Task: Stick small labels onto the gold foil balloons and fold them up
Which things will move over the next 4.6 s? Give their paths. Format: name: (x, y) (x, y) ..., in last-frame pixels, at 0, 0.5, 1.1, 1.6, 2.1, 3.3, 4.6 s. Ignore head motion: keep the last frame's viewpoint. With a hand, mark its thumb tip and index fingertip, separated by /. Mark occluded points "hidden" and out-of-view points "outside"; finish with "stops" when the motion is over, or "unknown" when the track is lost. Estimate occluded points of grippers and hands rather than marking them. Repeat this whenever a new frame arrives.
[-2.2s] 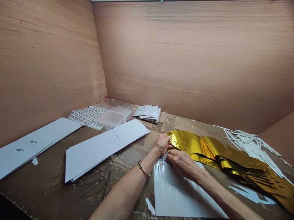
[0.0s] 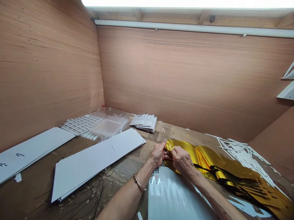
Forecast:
stack of gold foil balloons: (214, 164) (215, 165) (210, 165) (208, 164) (209, 164) (209, 163) (212, 163)
right hand: (173, 153)/(172, 156) (179, 146)/(179, 151) (213, 164)/(211, 162) (164, 180)/(164, 186) (167, 189)/(161, 190) (165, 171)/(166, 177) (170, 153)/(171, 154)

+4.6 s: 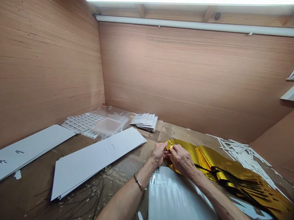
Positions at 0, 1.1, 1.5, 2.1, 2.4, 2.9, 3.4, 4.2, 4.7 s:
stack of gold foil balloons: (214, 164) (219, 165) (225, 165) (214, 165) stops
right hand: (171, 153)/(172, 154) (212, 146)/(212, 149) (261, 162)/(261, 168) (166, 170)/(165, 176) (166, 170)/(164, 176) (165, 170)/(164, 177) (165, 173)/(162, 176) (178, 149)/(177, 154) (178, 148)/(176, 151)

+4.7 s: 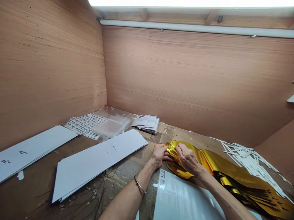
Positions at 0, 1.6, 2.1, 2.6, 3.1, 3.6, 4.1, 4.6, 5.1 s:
stack of gold foil balloons: (216, 167) hidden (226, 173) (226, 173) (223, 171) (223, 171) (218, 169) stops
glossy white label sheet: (186, 200) (186, 200) (186, 200) (186, 200) (186, 200) (186, 200) (192, 217) (188, 212) (193, 217)
left hand: (171, 147)/(171, 149) (163, 142)/(162, 142) (168, 151)/(166, 148) unknown

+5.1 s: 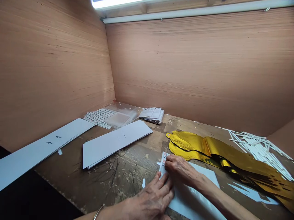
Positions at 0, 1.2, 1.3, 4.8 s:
glossy white label sheet: (191, 188) (188, 188) (189, 189) (110, 104)
left hand: outside/(178, 190) outside/(175, 190) outside/(175, 190) (82, 122)/(90, 122)
right hand: (169, 165)/(169, 171) (169, 159)/(168, 163) (168, 164)/(168, 167) unknown

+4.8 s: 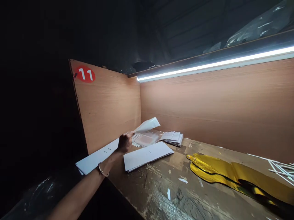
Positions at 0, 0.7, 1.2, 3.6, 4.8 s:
stack of gold foil balloons: (237, 177) (237, 177) (237, 177) (250, 176) (236, 168)
glossy white label sheet: (147, 126) (130, 131) (138, 135) stops
left hand: (133, 135)/(135, 136) (131, 137)/(130, 137) (162, 134)/(158, 135) (209, 149)/(202, 148) (245, 174)/(249, 179)

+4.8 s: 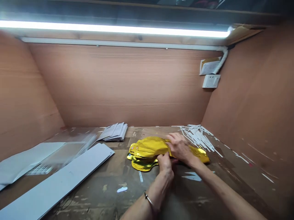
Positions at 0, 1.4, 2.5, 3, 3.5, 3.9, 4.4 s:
stack of gold foil balloons: (165, 151) (169, 154) (169, 153) (168, 153) (170, 152) stops
left hand: (170, 151)/(172, 153) (142, 145)/(137, 143) (139, 143)/(135, 143) (147, 135)/(145, 137) (155, 137)/(152, 144) (148, 141)/(146, 142) (147, 140)/(147, 138)
right hand: (168, 144)/(165, 141) (157, 159)/(155, 154) (153, 159)/(151, 156) (148, 156)/(152, 154) (153, 148)/(155, 152) (153, 151)/(152, 150) (160, 154)/(158, 151)

